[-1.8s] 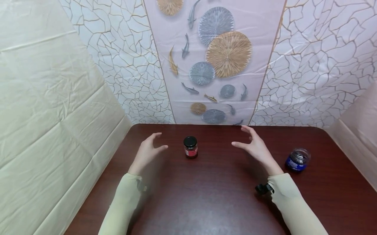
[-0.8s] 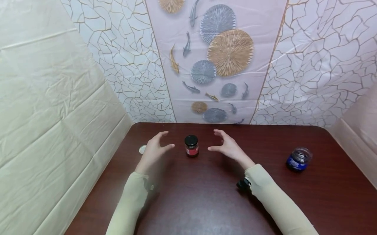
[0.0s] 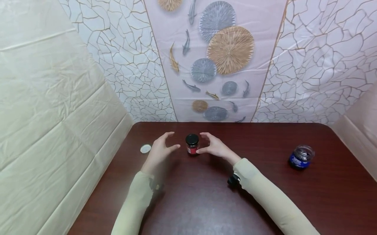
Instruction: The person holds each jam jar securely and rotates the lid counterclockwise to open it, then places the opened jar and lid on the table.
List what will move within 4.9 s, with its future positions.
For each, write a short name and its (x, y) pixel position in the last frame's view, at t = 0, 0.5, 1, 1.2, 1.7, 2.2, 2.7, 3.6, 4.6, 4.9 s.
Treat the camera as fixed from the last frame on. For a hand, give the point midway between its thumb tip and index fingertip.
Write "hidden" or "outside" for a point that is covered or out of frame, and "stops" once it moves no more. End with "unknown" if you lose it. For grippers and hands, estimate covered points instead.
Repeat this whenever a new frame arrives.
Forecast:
red-labeled jam jar with black lid: (193, 144) (193, 144) (192, 145) (192, 144) (193, 144) (193, 141) (195, 126) (198, 115) (203, 125) (208, 127)
left hand: (181, 138) (182, 139) (183, 139) (183, 139) (184, 140) (184, 140) (185, 141) (186, 142) (189, 143) (190, 143)
right hand: (202, 141) (197, 144) (194, 144) (193, 144) (193, 145) (193, 142) (194, 128) (196, 117) (201, 127) (206, 130)

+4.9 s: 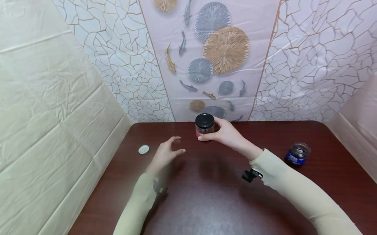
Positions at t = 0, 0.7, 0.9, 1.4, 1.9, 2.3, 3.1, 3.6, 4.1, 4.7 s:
red-labeled jam jar with black lid: (205, 127) (212, 130) (214, 133) (218, 136) (221, 139) (222, 141) (221, 147) (221, 153) (220, 158) (218, 154)
left hand: (187, 143) (189, 144) (189, 144) (189, 145) (190, 144) (199, 143) (215, 142) (219, 145) stops
right hand: (203, 129) (210, 132) (211, 135) (216, 136) (219, 141) (220, 144) (218, 150) (218, 155) stops

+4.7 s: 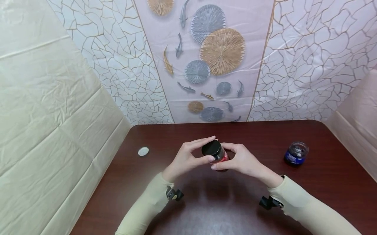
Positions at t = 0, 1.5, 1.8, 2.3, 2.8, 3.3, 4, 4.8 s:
red-labeled jam jar with black lid: (216, 154) (213, 147) (215, 148) (214, 161) (212, 157) (210, 152) (211, 151) (210, 161)
left hand: (218, 147) (219, 139) (219, 142) (220, 154) (219, 150) (220, 143) (220, 142) (222, 155)
right hand: (215, 158) (213, 148) (216, 155) (217, 167) (213, 161) (211, 157) (211, 156) (211, 166)

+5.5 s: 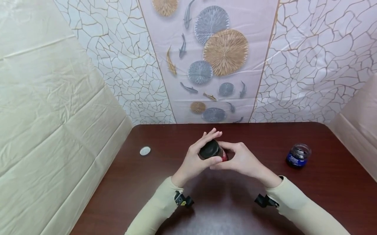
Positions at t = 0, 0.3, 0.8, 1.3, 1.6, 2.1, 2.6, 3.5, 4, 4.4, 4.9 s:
red-labeled jam jar with black lid: (213, 152) (217, 152) (216, 151) (217, 152) (217, 160) (217, 155) (218, 150) (220, 155) (219, 152) (219, 156) (220, 155)
left hand: (224, 144) (218, 146) (216, 146) (217, 144) (218, 155) (218, 151) (220, 146) (221, 152) (220, 147) (222, 153) (220, 152)
right hand: (214, 157) (218, 157) (216, 154) (217, 156) (218, 166) (217, 159) (218, 154) (219, 157) (219, 154) (220, 161) (221, 159)

